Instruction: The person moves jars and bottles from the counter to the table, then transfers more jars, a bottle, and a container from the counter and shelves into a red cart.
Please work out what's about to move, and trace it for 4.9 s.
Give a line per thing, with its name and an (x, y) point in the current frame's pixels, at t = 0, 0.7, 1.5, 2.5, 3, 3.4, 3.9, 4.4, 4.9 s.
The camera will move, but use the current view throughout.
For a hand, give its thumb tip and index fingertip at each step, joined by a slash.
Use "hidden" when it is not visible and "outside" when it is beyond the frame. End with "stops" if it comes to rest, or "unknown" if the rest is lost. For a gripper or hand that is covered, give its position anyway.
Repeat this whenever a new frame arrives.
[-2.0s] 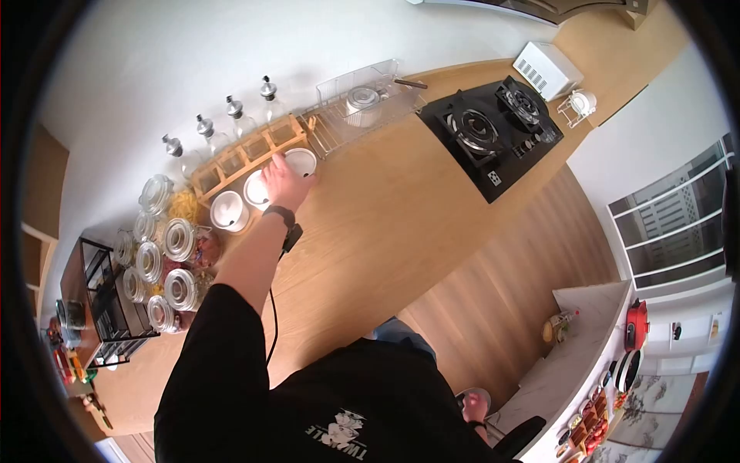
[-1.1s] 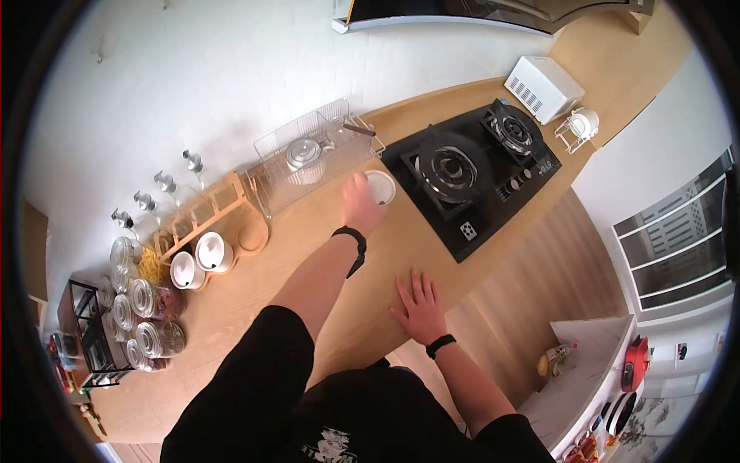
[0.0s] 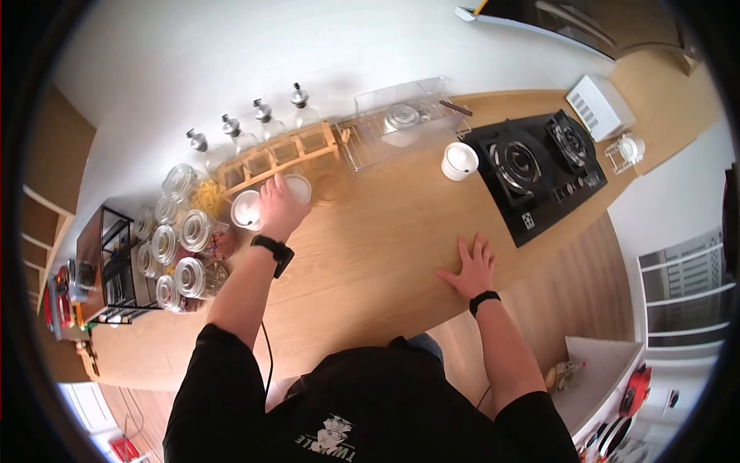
white lidded ceramic jar: (294, 191) (433, 170) (427, 173) (427, 173) (427, 173) (427, 169) stops
white lidded ceramic jar: (246, 210) (246, 210) (244, 214) (383, 192) (392, 182) stops
left hand: (308, 207)/(283, 180) (441, 189)/(427, 161) (266, 208)/(248, 198) (386, 207)/(375, 175) (359, 250)/(348, 210) (298, 299)/(304, 237) stops
right hand: (439, 272)/(465, 236) (436, 275)/(461, 233) (440, 274)/(462, 233) (438, 274)/(463, 232) (437, 275)/(462, 233) (411, 189)/(420, 184) (385, 182)/(392, 174) (422, 186)/(430, 155) (426, 185)/(432, 147)

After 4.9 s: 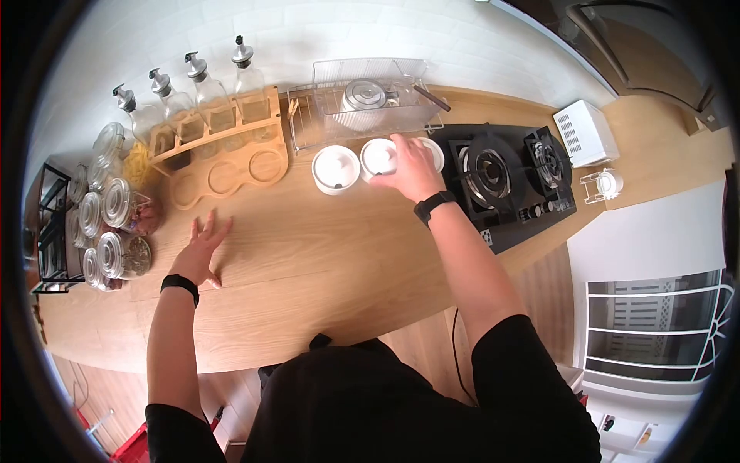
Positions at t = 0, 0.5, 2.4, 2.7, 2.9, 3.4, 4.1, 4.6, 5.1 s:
white lidded ceramic jar: (431, 153) (421, 158) stops
right hand: (378, 181)/(394, 138) (427, 152)/(434, 145) (418, 173)/(436, 140) (415, 174)/(435, 140) (420, 163)/(433, 142) (421, 153)/(427, 147) (421, 153)/(427, 149) (409, 165)/(433, 138) (397, 272)/(403, 246)

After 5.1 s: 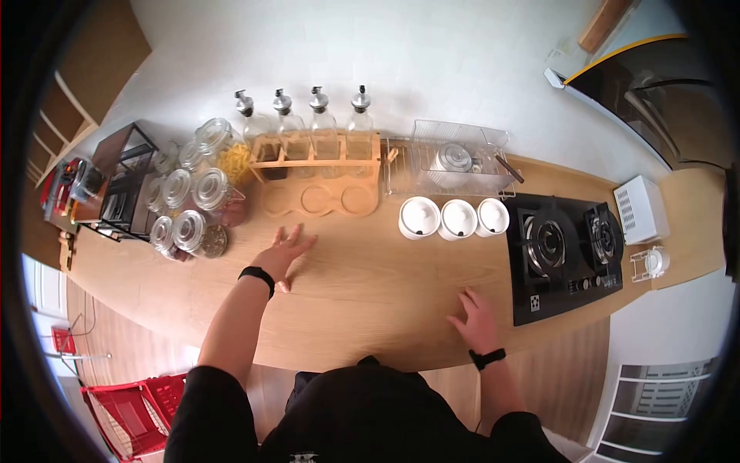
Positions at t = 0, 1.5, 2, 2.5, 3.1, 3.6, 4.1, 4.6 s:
clear glass dispenser bottle: (360, 127) (460, 280) (529, 246) (513, 245) (522, 243) stops
clear glass dispenser bottle: (324, 127) (324, 127) (324, 127) (322, 125) (333, 109) (466, 230) (496, 242) (491, 241)
left hand: (281, 295)/(315, 239) (472, 300)/(479, 271) (344, 213)/(345, 192) (323, 119)/(300, 101) (343, 89)/(329, 76) (487, 230)/(477, 212) (513, 250)/(503, 230) (494, 265)/(493, 227)
right hand: (452, 317)/(463, 295) (425, 306)/(463, 262) (505, 266)/(524, 253) (501, 267)/(518, 242) (511, 298)/(538, 273) (507, 267)/(521, 245) stops

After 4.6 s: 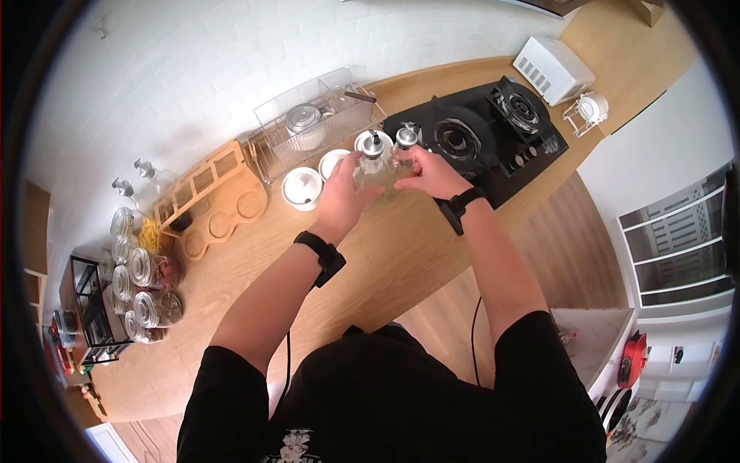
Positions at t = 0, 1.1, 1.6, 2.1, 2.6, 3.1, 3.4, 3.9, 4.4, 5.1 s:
clear glass dispenser bottle: (165, 183) (159, 177) (223, 190) (327, 193) (339, 183) (338, 180) (342, 183) (341, 181) (352, 179) (352, 179)
glass dispenser bottle with dark contents: (147, 199) (147, 199) (147, 199) (147, 199) (147, 199) (147, 199) (147, 199) (147, 199) (145, 204) (124, 185)
left hand: (380, 191)/(359, 158) (154, 172)/(141, 171) (207, 189)/(192, 176) (331, 188)/(314, 171) (346, 187)/(322, 160) (349, 215)/(328, 182) (353, 211)/(335, 185) (344, 219)/(319, 187) (147, 197)/(125, 199) (120, 189)/(102, 174)
right hand: (397, 187)/(397, 158) (415, 273)/(414, 243) (411, 270)/(413, 241) (410, 270)/(413, 241) (411, 269)/(414, 241) (403, 201)/(423, 154) (385, 192)/(408, 151) (394, 202)/(412, 163) (408, 279)/(414, 244) (407, 279)/(414, 246)

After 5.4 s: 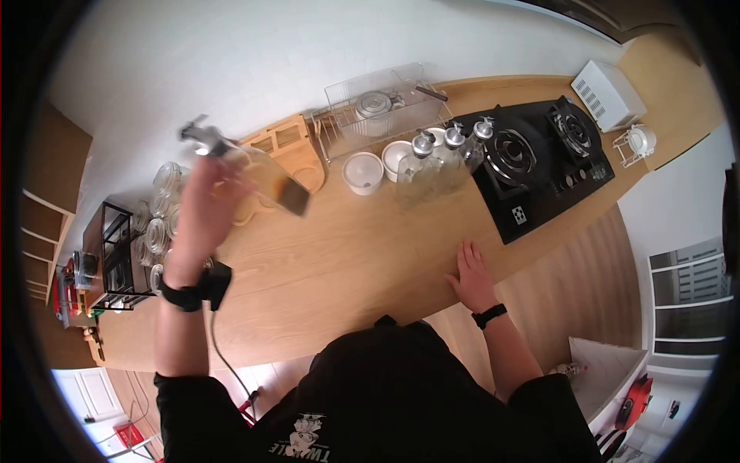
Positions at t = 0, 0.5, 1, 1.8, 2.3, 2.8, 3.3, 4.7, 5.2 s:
glass dispenser bottle with dark contents: (260, 176) (369, 189) (383, 179) (386, 174) (391, 182) (391, 182) (391, 182) (391, 182) hidden
clip-top glass jar with brownish contents: (187, 266) (187, 266) (187, 266) (187, 266) (187, 266) (184, 267) (209, 294) outside outside
clip-top glass jar with red contents: (162, 280) (162, 280) (162, 280) (162, 280) (162, 280) (162, 280) (162, 280) (262, 383) outside
left hand: (244, 187)/(232, 152) (383, 200)/(358, 170) (401, 189)/(368, 165) (392, 204)/(352, 171) (244, 303)/(218, 296) (197, 281)/(165, 263) (207, 321)/(179, 293) (243, 384)/(249, 377) outside

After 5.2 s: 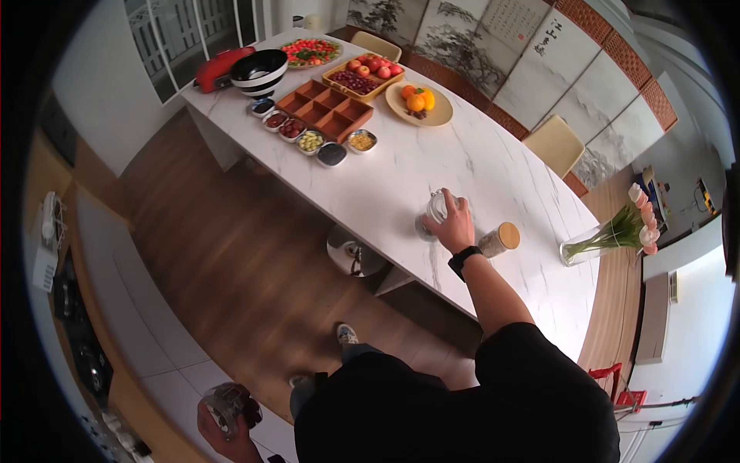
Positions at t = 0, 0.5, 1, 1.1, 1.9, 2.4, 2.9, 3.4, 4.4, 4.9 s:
clip-top glass jar with brownish contents: (436, 215) (438, 185) (444, 158) stops
clip-top glass jar with red contents: (234, 410) (272, 290) (377, 153) (390, 144) (419, 138) stops
glass jar with wooden lid: (498, 241) (498, 241) (498, 241) (498, 241) (499, 234) (498, 240) (491, 158) (441, 130) stops
left hand: (238, 411)/(204, 404) (277, 299)/(252, 260) (382, 162)/(385, 128) (396, 153)/(400, 123) (423, 144)/(428, 120) (421, 149)/(424, 123) (400, 171)/(409, 136) (350, 218)/(362, 187) (319, 265)/(316, 265) (330, 458)/outside
right hand: (427, 220)/(446, 189) (429, 190)/(447, 164) (433, 151)/(462, 132) (450, 148)/(478, 134) (493, 226)/(521, 212) (491, 238)/(517, 222) (489, 161)/(505, 142) (439, 138)/(445, 122) (450, 253)/(459, 216) (449, 253)/(455, 227)

